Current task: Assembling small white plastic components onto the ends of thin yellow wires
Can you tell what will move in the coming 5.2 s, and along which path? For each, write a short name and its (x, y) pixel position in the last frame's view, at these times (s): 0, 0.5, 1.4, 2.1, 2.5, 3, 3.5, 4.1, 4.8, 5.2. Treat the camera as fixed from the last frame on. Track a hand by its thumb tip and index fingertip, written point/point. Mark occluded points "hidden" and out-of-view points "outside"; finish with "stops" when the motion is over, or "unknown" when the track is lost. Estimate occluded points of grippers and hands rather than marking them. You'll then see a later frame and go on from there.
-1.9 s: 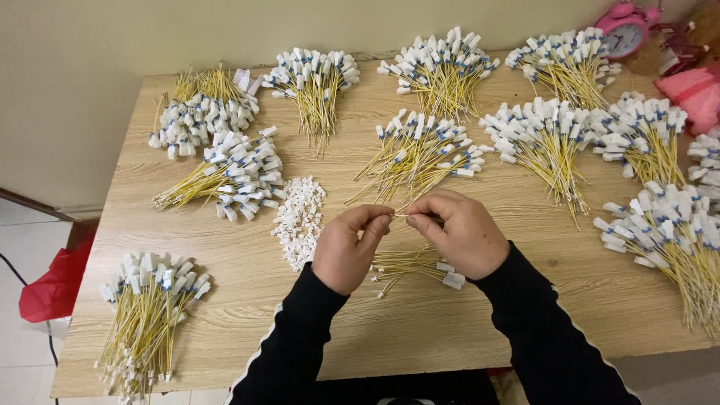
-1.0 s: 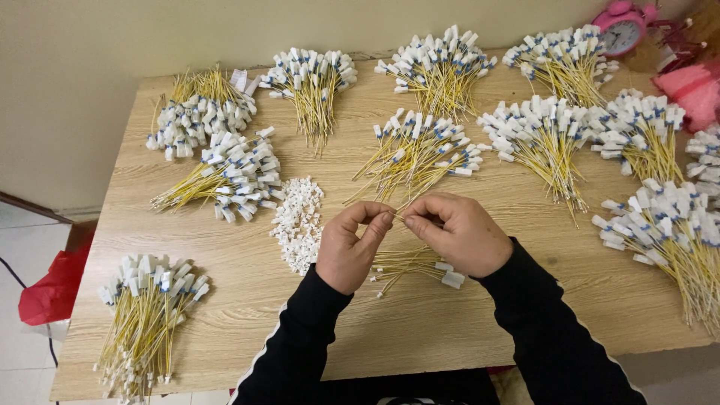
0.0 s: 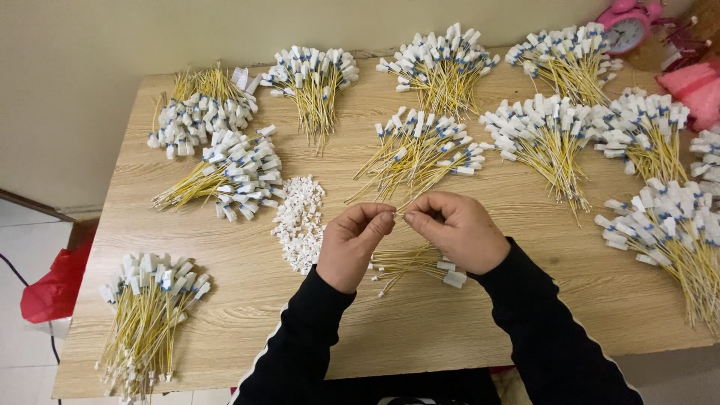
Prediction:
left hand: (391, 214)/(393, 209) (389, 214)/(394, 216) (357, 245)/(357, 233) (359, 236)/(355, 231) (374, 221)/(377, 212) (380, 224)/(384, 214) stops

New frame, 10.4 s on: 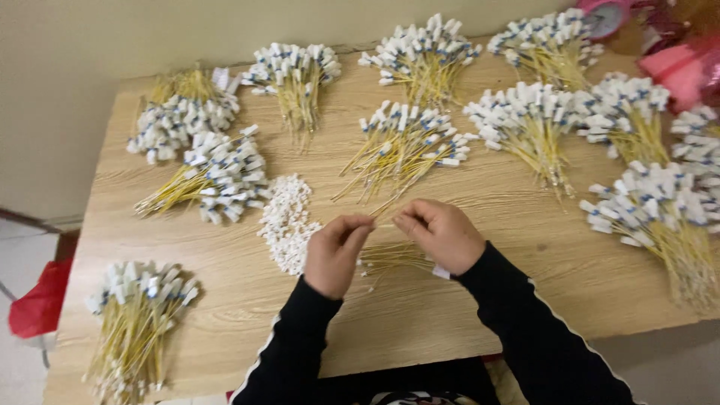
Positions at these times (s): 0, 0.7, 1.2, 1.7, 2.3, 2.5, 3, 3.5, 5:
yellow wire with white and blue connector: (416, 224) (409, 250) (409, 250) hidden hidden hidden hidden hidden hidden
yellow wire with white and blue connector: hidden (402, 186) (395, 189) (407, 209) (416, 207) (422, 215) (421, 220) (421, 220) (412, 220)
left hand: (371, 228)/(373, 221) (371, 247)/(372, 240) (378, 247)/(380, 238) (404, 218)/(398, 181) (360, 226)/(365, 225) (376, 225)/(382, 226) (371, 219)/(380, 222) (374, 223)/(377, 218) (368, 220)/(377, 220)
right hand: (399, 221)/(400, 225) (430, 177)/(429, 161) (416, 179)/(419, 172) (431, 207)/(429, 173) (460, 202)/(466, 163) (404, 220)/(398, 205) (392, 223)/(389, 221) (394, 221)/(393, 222) (383, 218)/(381, 223)

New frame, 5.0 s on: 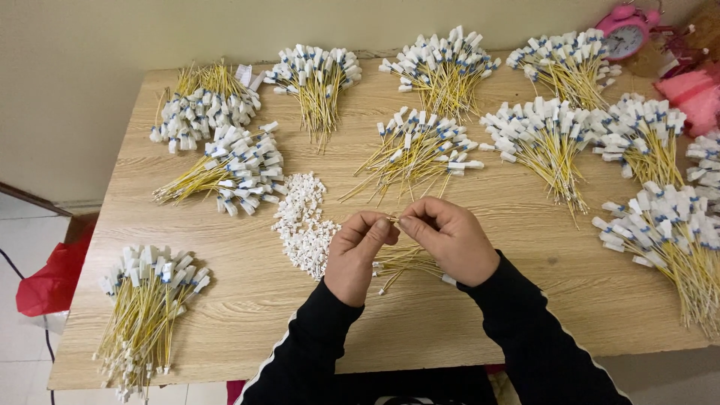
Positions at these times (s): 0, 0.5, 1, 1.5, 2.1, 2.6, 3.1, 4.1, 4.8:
yellow wire with white and blue connector: (430, 223) (430, 222) (424, 226) (424, 227) (422, 239) (425, 238) (425, 243) (420, 249) (418, 246)
left hand: (386, 220)/(394, 221) (385, 218)/(392, 220) (381, 221)/(387, 227) (385, 221)/(388, 223) (382, 232)/(385, 235) (344, 232)/(340, 221) (360, 241)/(359, 235) (368, 238)/(378, 232) (373, 238)/(382, 235)
right hand: (401, 218)/(399, 224) (404, 220)/(403, 227) (399, 226)/(398, 229) (400, 227)/(401, 233) (399, 240)/(399, 239) (404, 239)/(402, 239) (402, 243)/(401, 243) (391, 247)/(392, 246) (391, 245)/(395, 248)

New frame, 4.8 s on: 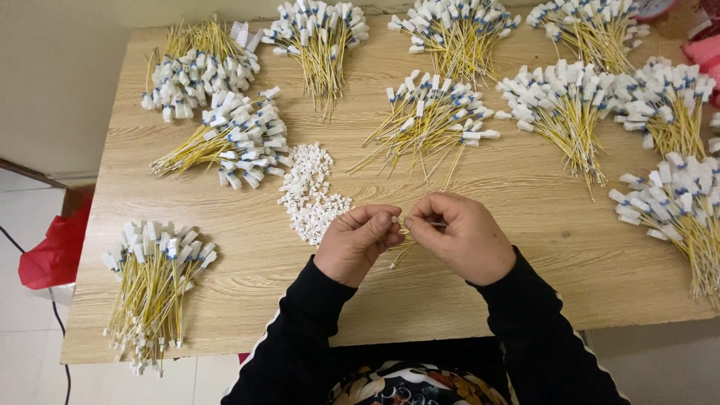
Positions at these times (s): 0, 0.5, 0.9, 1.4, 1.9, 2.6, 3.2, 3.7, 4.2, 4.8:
yellow wire with white and blue connector: hidden hidden hidden (452, 167) (474, 140) (431, 190) (454, 183) (445, 214) (448, 208) (448, 209)
left hand: (388, 216)/(396, 212) (395, 219)/(398, 212) (397, 218)/(396, 212) (388, 230)/(387, 225) (417, 207)/(414, 193) (447, 193)/(449, 167) (401, 200)/(404, 203) (405, 215)/(409, 217) (400, 208)/(404, 202) (401, 204)/(405, 200)
right hand: (408, 224)/(413, 227) (409, 221)/(415, 224) (409, 216)/(408, 218) (470, 142)/(475, 131) (514, 109)/(508, 107) (463, 171)/(456, 174) (524, 151)/(512, 163) (416, 209)/(411, 209) (419, 204)/(418, 210) (421, 205)/(418, 208)

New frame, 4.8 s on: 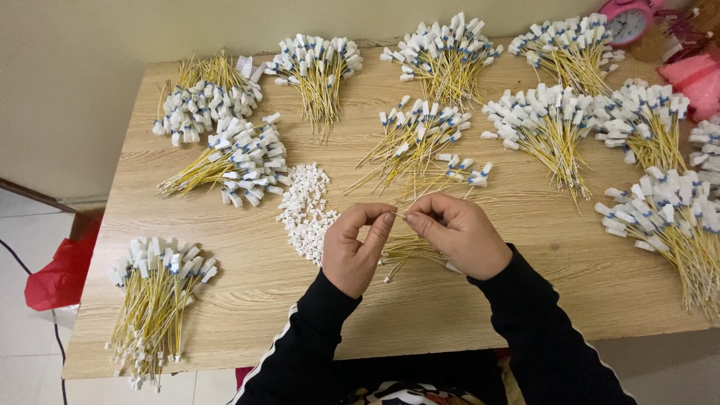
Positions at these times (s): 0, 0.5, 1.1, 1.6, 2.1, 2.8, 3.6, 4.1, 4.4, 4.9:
left hand: (389, 213)/(394, 210) (390, 215)/(393, 213) (391, 215)/(396, 215) (386, 214)/(392, 213) (387, 214)/(393, 220) (376, 209)/(381, 209) (355, 223)/(349, 213) (363, 216)/(359, 211) (370, 202)/(380, 196) (374, 202)/(384, 198)

